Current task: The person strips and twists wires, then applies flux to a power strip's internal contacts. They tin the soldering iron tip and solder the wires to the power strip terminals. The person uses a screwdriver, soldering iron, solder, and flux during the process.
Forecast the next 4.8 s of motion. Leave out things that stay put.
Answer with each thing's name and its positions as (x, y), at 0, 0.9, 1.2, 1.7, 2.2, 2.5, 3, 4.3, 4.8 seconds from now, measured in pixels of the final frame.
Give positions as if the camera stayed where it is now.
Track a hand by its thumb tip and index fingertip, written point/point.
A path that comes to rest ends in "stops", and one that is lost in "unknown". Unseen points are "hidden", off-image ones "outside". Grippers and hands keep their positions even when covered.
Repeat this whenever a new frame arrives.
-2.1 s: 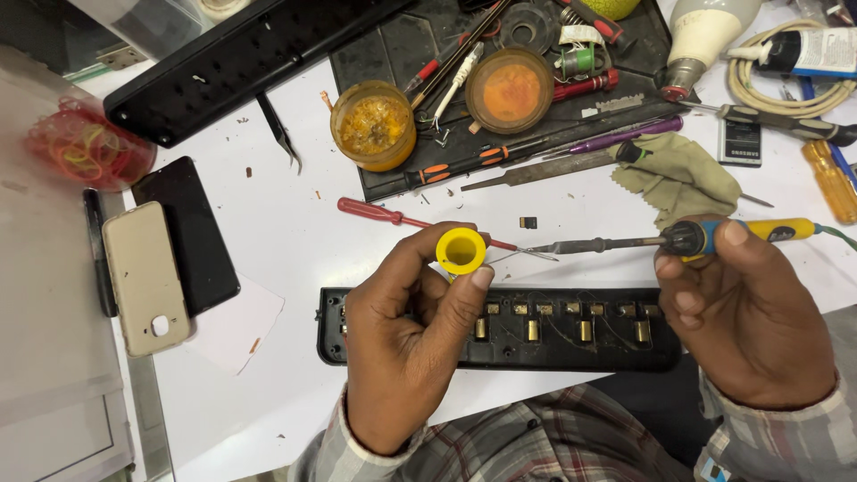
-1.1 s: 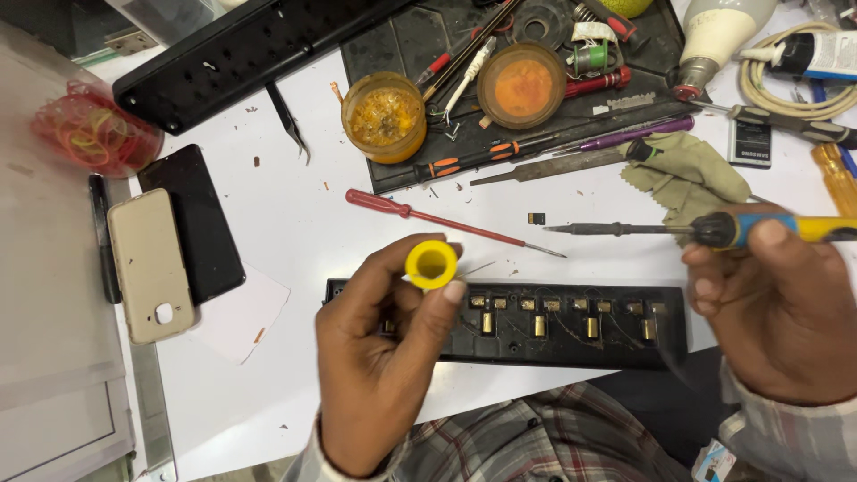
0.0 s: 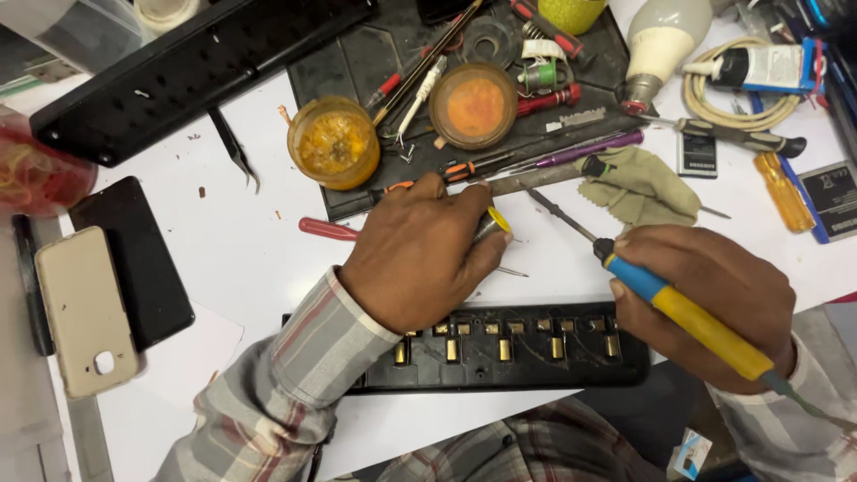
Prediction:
blue and yellow soldering iron: (643, 283) (635, 290) (645, 280) (624, 295) (633, 284) (673, 258) (723, 230) (601, 117) (652, 123)
yellow solder wire spool: (490, 225) (488, 222) (487, 224) (487, 222) (487, 223) (486, 224) (440, 262) (295, 155) (250, 141)
left hand: (499, 242)/(474, 217) (500, 239)/(477, 213) (500, 241)/(478, 215) (500, 240)/(483, 205) (500, 241)/(481, 211) (495, 242)/(480, 209) (461, 291)/(448, 252) (284, 123)/(306, 146) (247, 110)/(261, 114)
right hand: (619, 283)/(628, 243) (612, 288)/(623, 252) (610, 292)/(619, 253) (606, 288)/(616, 253) (607, 293)/(620, 255) (650, 259)/(667, 226) (761, 225)/(714, 247) (567, 139)/(569, 95) (631, 140)/(632, 107)

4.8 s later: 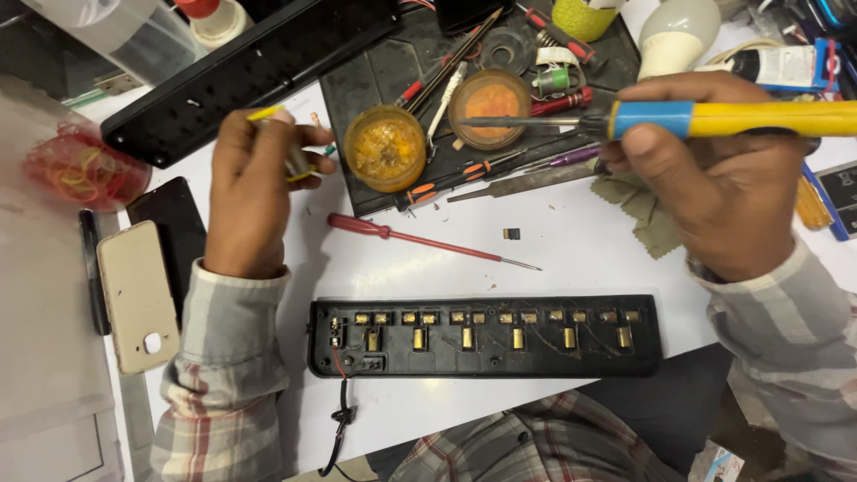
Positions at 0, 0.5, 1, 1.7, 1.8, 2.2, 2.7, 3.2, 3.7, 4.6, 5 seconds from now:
blue and yellow soldering iron: (659, 120) (766, 145) outside (745, 144) (739, 146) (794, 143) (728, 276) (703, 275) (700, 277) (690, 272) (685, 271)
yellow solder wire spool: (285, 145) (356, 129) (594, 93) (343, 299) (342, 308) (343, 330) (418, 310) (450, 320) (449, 321) (456, 310) (459, 309)
open amber flux jar: (384, 149) (399, 145) (623, 106) (611, 110) stops
left hand: (284, 116)/(296, 121) (420, 175)/(345, 139) (618, 154)/(578, 77) (344, 302)/(359, 277) (346, 313)/(358, 285) (353, 325)/(360, 306) (443, 328)/(436, 293) (477, 340)/(467, 298) (476, 342)/(466, 299) (476, 331)/(467, 291) (480, 328)/(471, 289)
right hand: (638, 137)/(640, 106) (779, 158)/(769, 137) outside (715, 152)/(738, 124) (710, 154)/(731, 127) (772, 155)/(789, 128) (775, 275)/(717, 263) (746, 270)/(688, 267) (742, 271)/(685, 268) (727, 270)/(677, 263) (728, 266)/(671, 265)

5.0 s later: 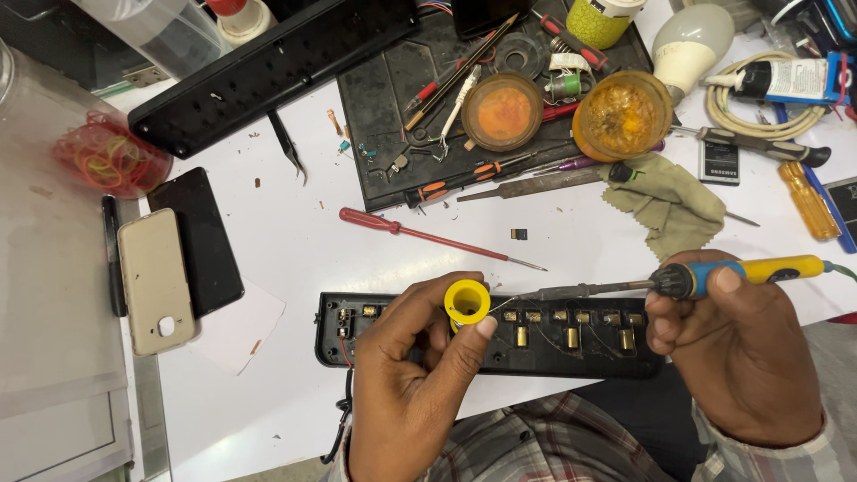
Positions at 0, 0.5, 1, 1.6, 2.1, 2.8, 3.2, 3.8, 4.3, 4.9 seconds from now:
blue and yellow soldering iron: (690, 280) (687, 275) (676, 276) (673, 278) (686, 275) (686, 271) (661, 284) (636, 299) (624, 305) (582, 320)
yellow solder wire spool: (466, 304) (457, 302) (450, 308) (456, 305) (337, 277) (270, 242) (266, 248) stops
left hand: (486, 324)/(478, 286) (476, 322)/(465, 280) (472, 329)/(462, 286) (479, 326)/(469, 284) (361, 294)/(345, 262) (290, 255)/(269, 231) (354, 355)/(332, 332) (407, 374)/(390, 336) stops
right hand: (733, 276)/(676, 274) (731, 270)/(676, 277) (718, 271)/(663, 274) (715, 272)/(662, 276) (730, 271)/(677, 281) (720, 267)/(676, 287) (695, 293)/(660, 290) (649, 302)/(632, 287) (634, 310)/(624, 282) (575, 336)/(571, 289)

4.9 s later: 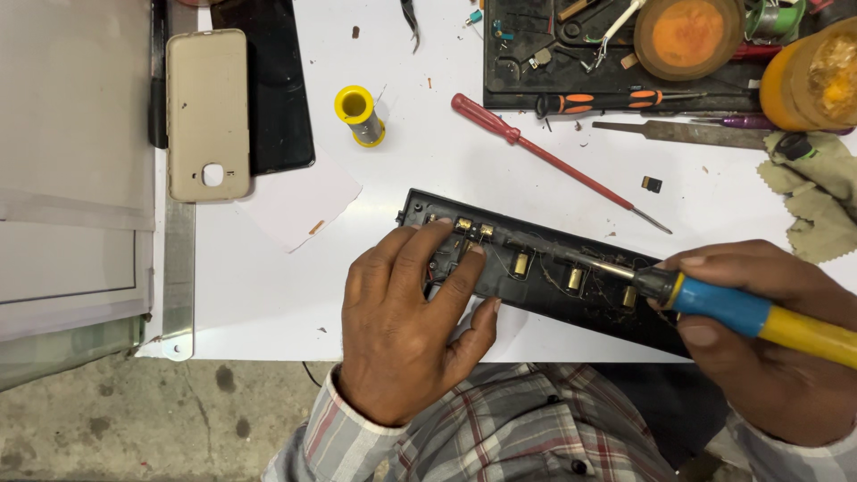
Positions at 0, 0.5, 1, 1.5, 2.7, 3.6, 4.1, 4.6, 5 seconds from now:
blue and yellow soldering iron: (703, 299) (731, 314) (764, 335) (761, 337) (761, 344) (766, 345) (761, 346) (758, 352) (751, 354)
black power strip half with brass contacts: (596, 285) (621, 291) (663, 291) stops
left hand: (488, 305)/(472, 255) (517, 313)/(506, 262) (566, 319)/(551, 267) (563, 318)/(559, 265) (555, 273)/(530, 252) (564, 302)/(559, 254) stops
right hand: (687, 313)/(700, 262) (725, 330)/(736, 276) (755, 351)/(776, 302) (751, 353)/(770, 300) (750, 360)/(775, 306) (752, 362)/(779, 307) (751, 364)/(776, 308) (742, 366)/(767, 314) (733, 373)/(754, 322)

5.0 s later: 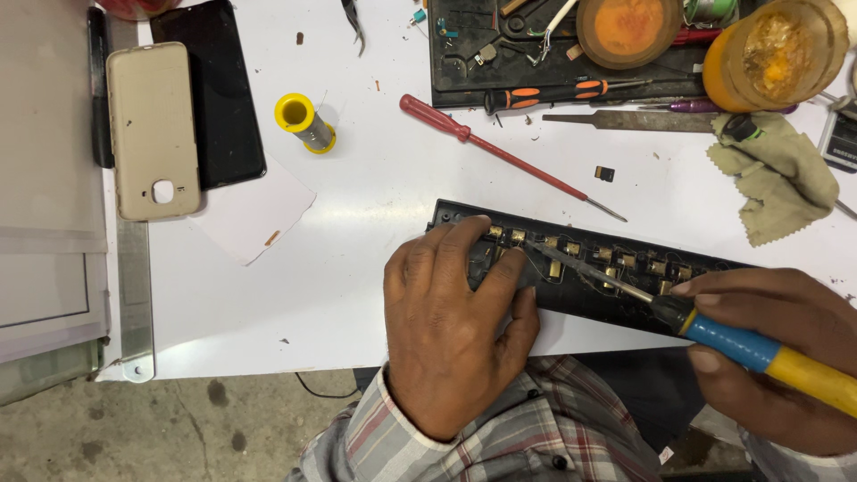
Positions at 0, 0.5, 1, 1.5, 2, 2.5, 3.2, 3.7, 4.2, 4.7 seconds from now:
blue and yellow soldering iron: (712, 333) (705, 337) (704, 337) (706, 340) (701, 345) stops
right hand: (697, 353)/(713, 302) (693, 355)/(708, 303) (690, 354)/(704, 302) (686, 357)/(689, 326) (690, 357)/(699, 310) (689, 359)/(698, 311) (690, 361)/(695, 318) (686, 359)/(692, 312) (689, 360)/(694, 319) (687, 356)/(695, 311)

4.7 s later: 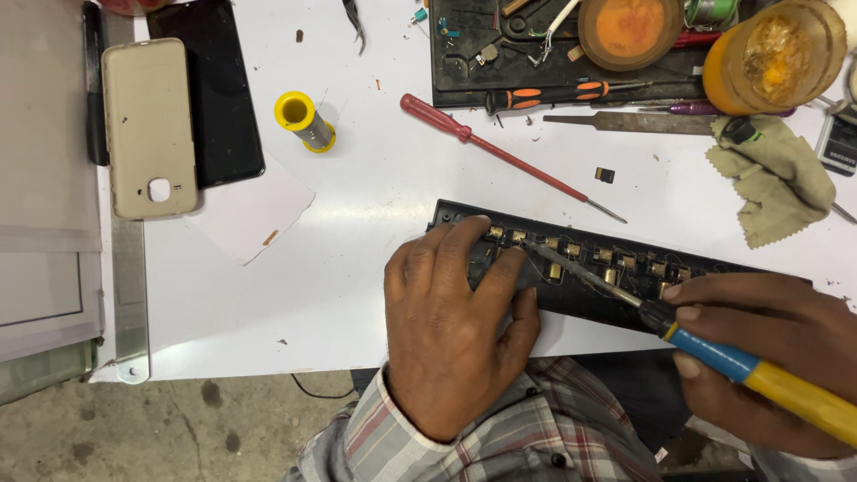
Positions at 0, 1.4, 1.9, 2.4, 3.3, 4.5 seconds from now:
blue and yellow soldering iron: (699, 348) (719, 312) (723, 317) (736, 318) stops
right hand: (686, 359)/(695, 314) (706, 326)/(723, 282) (713, 332)/(726, 286) (731, 335)/(741, 288) (733, 333)/(747, 289) (733, 333)/(749, 288)

